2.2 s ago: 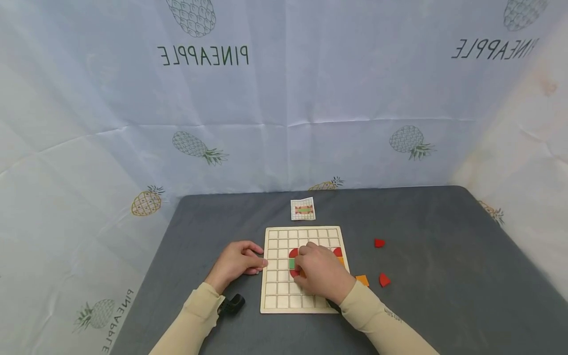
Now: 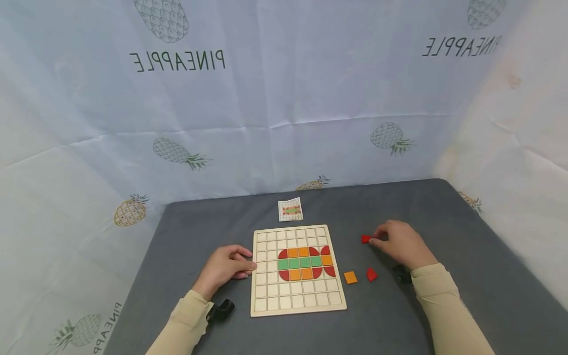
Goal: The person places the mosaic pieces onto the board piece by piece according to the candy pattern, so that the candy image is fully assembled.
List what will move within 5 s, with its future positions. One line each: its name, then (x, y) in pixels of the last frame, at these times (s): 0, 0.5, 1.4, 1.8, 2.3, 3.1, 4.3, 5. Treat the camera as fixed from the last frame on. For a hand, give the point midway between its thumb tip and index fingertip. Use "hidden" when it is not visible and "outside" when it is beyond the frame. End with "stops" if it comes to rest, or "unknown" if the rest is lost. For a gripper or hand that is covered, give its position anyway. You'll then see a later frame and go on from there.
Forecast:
red quarter-circle mosaic piece: (366, 239) (361, 238) (360, 238) (350, 237) (286, 243) (270, 255) stops
right hand: (374, 245) (365, 245) (363, 246) (350, 243) (286, 250) (271, 260) (340, 264) (354, 282)

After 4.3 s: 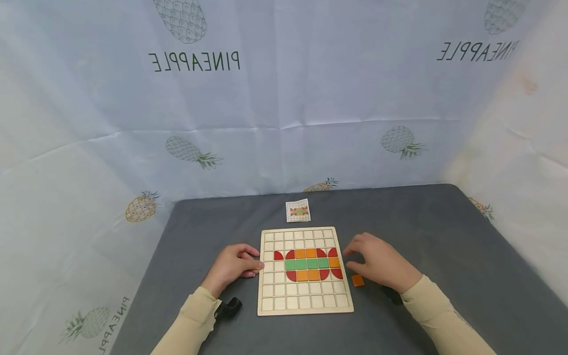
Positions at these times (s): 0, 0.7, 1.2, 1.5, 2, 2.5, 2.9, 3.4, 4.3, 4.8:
orange square mosaic piece: (358, 280) (357, 277) (336, 258) (309, 252) (281, 261) stops
right hand: (347, 267) (361, 284) (340, 266) (312, 258) (283, 267) (281, 268) (281, 268) (305, 269) (385, 293) (374, 282)

